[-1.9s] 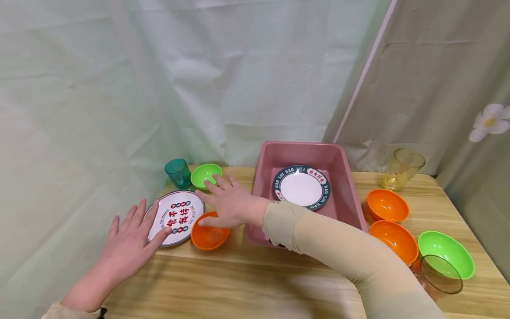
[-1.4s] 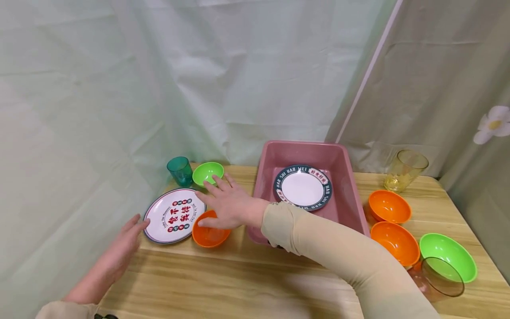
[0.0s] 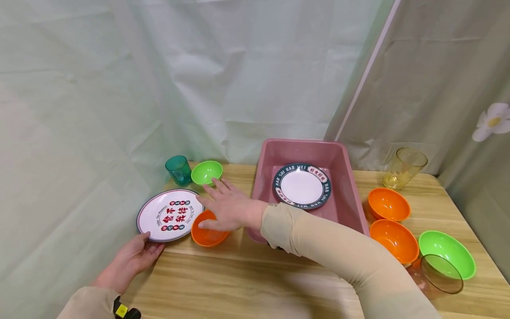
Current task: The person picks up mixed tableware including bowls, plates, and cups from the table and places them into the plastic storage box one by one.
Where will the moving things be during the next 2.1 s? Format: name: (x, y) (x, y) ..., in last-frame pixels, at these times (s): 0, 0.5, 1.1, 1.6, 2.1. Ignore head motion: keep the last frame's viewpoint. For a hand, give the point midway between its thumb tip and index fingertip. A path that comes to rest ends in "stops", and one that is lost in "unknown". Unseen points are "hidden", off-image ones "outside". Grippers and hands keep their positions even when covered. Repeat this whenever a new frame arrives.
white plate with red Chinese characters: (171, 215) (169, 213) (167, 214) (164, 214) (166, 204)
left hand: (144, 229) (136, 221) (133, 219) (129, 219) (129, 209)

